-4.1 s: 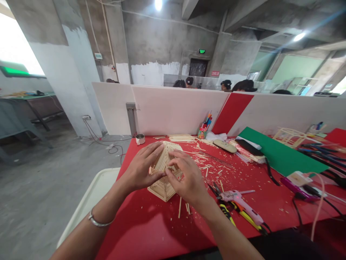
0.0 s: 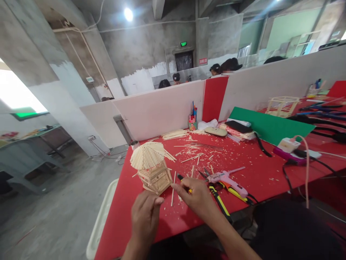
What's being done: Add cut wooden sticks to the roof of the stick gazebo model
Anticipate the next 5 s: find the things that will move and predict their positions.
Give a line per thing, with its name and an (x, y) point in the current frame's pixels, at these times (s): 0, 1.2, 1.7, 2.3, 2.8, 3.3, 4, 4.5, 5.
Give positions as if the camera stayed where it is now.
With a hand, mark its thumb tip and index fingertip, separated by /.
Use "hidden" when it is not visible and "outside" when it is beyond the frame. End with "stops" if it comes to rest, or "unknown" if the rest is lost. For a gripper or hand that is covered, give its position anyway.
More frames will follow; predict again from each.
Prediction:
pink hot glue gun: (225, 179) hidden (184, 152) (183, 156) (179, 167) (167, 174) (163, 180) (163, 179) (165, 176)
left hand: (160, 195)/(162, 201) (145, 193)/(146, 193) (156, 198)/(157, 199) (156, 197)/(156, 196) (152, 191)/(147, 185) (156, 181)/(147, 175) (154, 184)/(151, 177) stops

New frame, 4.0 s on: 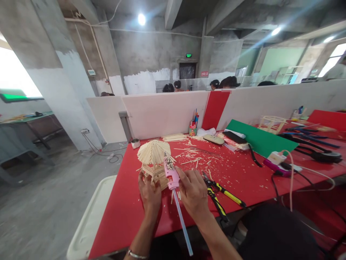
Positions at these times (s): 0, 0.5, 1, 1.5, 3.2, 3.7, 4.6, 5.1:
pink hot glue gun: (171, 174) (171, 173) (173, 171) (171, 173) (172, 176) (190, 174) (191, 178) (191, 180)
right hand: (181, 178)/(176, 167) (181, 178)/(176, 166) (183, 178)/(177, 165) (182, 178)/(176, 166) (181, 182)/(176, 169) (187, 181)/(188, 175) (189, 184)/(188, 186) (188, 186)/(189, 180)

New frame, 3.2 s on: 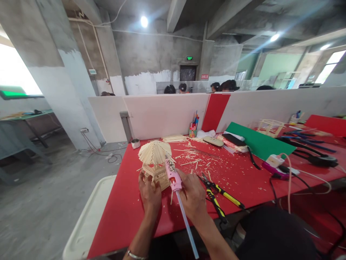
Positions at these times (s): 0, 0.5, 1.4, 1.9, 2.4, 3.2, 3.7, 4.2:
wooden stick gazebo model: (156, 165) (156, 165) (157, 165) (157, 165) (157, 165) (161, 165) (163, 165) (164, 163)
pink hot glue gun: (173, 176) (191, 174) (192, 179) (191, 181) (187, 190) (188, 179) (192, 172) (234, 149)
left hand: (157, 181)/(154, 174) (157, 180)/(154, 174) (157, 181)/(154, 174) (157, 182)/(154, 175) (158, 182)/(154, 175) (156, 187)/(156, 181) (159, 185)/(156, 175) (153, 183)/(152, 178)
right hand: (182, 182)/(177, 170) (187, 182)/(189, 175) (190, 185)/(188, 187) (188, 186)/(189, 181) (185, 195)/(185, 186) (184, 190)/(184, 184) (186, 182)/(189, 177) (230, 160)/(230, 162)

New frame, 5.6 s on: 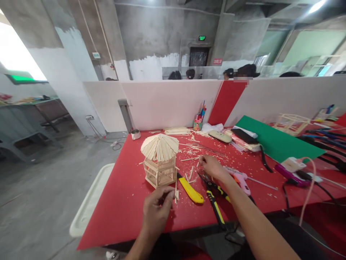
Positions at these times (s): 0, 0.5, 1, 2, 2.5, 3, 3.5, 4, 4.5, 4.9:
yellow and black cutting pliers: (212, 193) (212, 193) (212, 193) (212, 193) (212, 193) (212, 193) (212, 193) (215, 191) (223, 199) (198, 204)
thin wooden stick: (198, 163) (194, 172) (194, 181) hidden hidden hidden hidden hidden hidden hidden
short wooden stick: hidden hidden hidden hidden hidden (183, 192) (185, 183) (186, 181) (185, 182) (178, 186)
left hand: (173, 192)/(175, 192) (183, 197)/(182, 199) (168, 193)/(171, 195) (173, 195)/(175, 195) (172, 195)/(175, 195) (172, 195)/(176, 194) (187, 184)/(186, 184) (190, 185)/(186, 183) (187, 187)/(184, 183) (183, 190)/(181, 188)
right hand: (198, 161)/(199, 162) (199, 177)/(193, 174) (194, 185)/(194, 187) (179, 193)/(179, 191) (189, 193)/(187, 193) (187, 191)/(184, 192) (189, 188)/(184, 181) (213, 220)/(220, 187) (229, 216)/(226, 190) (213, 223)/(202, 190)

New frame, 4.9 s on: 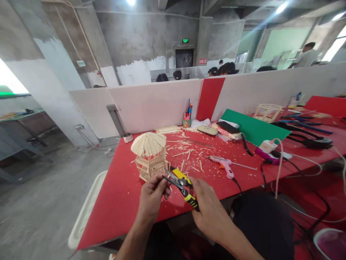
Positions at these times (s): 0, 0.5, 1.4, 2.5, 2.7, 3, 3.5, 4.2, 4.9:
yellow utility knife: (181, 176) (181, 176) (181, 176) (181, 176) (181, 176) (181, 176) (170, 184) (167, 187) (164, 190)
yellow and black cutting pliers: (184, 189) (182, 188) (195, 189) (184, 194) (201, 182) (203, 179) (199, 180) stops
short wooden stick: (165, 176) (167, 179) (170, 182) (166, 184) (159, 181) (146, 174) (143, 166) (142, 158) (141, 158)
left hand: (169, 179)/(168, 178) (169, 181)/(170, 184) (174, 184)/(171, 184) (168, 185)/(168, 185) (162, 182)/(161, 179) (143, 175)/(142, 173) (145, 171)/(143, 167) (144, 161)/(143, 162) (144, 158)/(143, 161)
right hand: (199, 205)/(188, 178) (196, 206)/(186, 180) (200, 200)/(196, 181) (193, 205)/(185, 184) (201, 188)/(206, 176) (204, 185)/(211, 174) (170, 174)/(169, 179) (147, 165)/(141, 159) (144, 160)/(141, 152)

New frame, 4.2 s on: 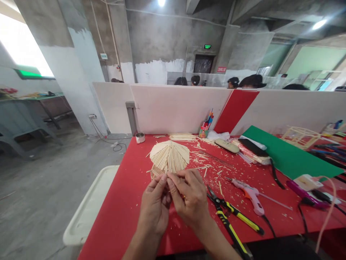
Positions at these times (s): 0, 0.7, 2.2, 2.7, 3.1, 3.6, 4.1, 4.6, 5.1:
pink hot glue gun: (250, 194) (250, 194) (250, 194) (250, 194) (250, 194) (246, 184) (220, 150) (188, 143) (184, 148)
yellow utility knife: (192, 214) (188, 217) hidden (188, 219) (188, 218) (189, 204) stops
short wooden stick: (166, 170) (164, 169) (165, 168) (165, 168) (165, 167) (170, 163) (170, 169) (167, 170) (167, 170)
left hand: (169, 176)/(166, 175) (167, 171)/(166, 173) (170, 170)/(169, 176) (170, 171)/(169, 175) (167, 171)/(169, 174) (176, 169)/(171, 170) (174, 172)/(172, 175) (171, 175)/(170, 176) (171, 174)/(169, 178)
right hand: (173, 182)/(166, 173) (170, 175)/(165, 163) unknown

